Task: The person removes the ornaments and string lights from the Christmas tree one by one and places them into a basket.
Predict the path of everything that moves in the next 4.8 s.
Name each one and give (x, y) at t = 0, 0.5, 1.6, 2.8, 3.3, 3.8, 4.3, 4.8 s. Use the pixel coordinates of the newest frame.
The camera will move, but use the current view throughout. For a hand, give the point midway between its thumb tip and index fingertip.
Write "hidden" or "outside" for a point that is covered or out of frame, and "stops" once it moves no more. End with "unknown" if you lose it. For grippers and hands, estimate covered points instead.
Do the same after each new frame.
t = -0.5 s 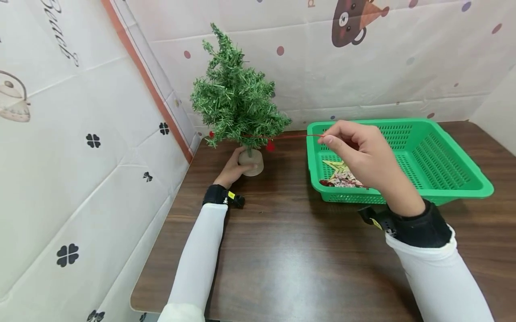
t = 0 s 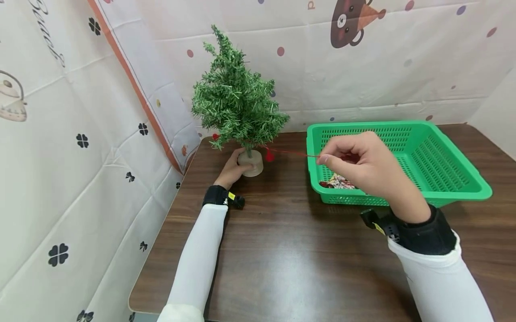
red string lights: (308, 156) (283, 170) (280, 178) (294, 157) (308, 150) (329, 137) (350, 128) (367, 124)
right hand: (325, 165) (305, 184) (298, 193) (339, 171) (368, 159) (399, 146) (432, 135) (469, 124)

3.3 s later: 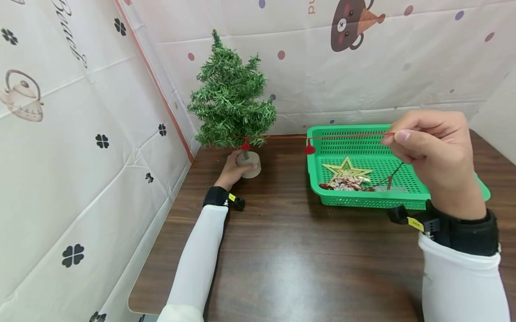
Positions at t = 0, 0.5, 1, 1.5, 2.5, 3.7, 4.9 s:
red string lights: (335, 136) (349, 124) (365, 114) (377, 111) (331, 168) (319, 169) (301, 135)
right hand: (395, 137) (417, 124) (443, 112) (470, 100) (389, 152) (327, 155) (315, 138)

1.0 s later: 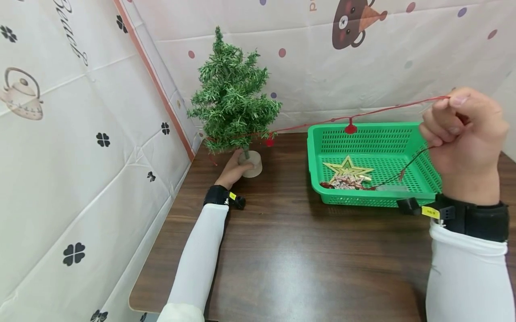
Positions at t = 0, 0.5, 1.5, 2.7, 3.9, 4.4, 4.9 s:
red string lights: (367, 114) (379, 110) (332, 167) (320, 168) (303, 134) (320, 126) (349, 112)
right hand: (445, 111) (473, 100) (390, 151) (329, 154) (317, 137) (341, 125) (375, 109)

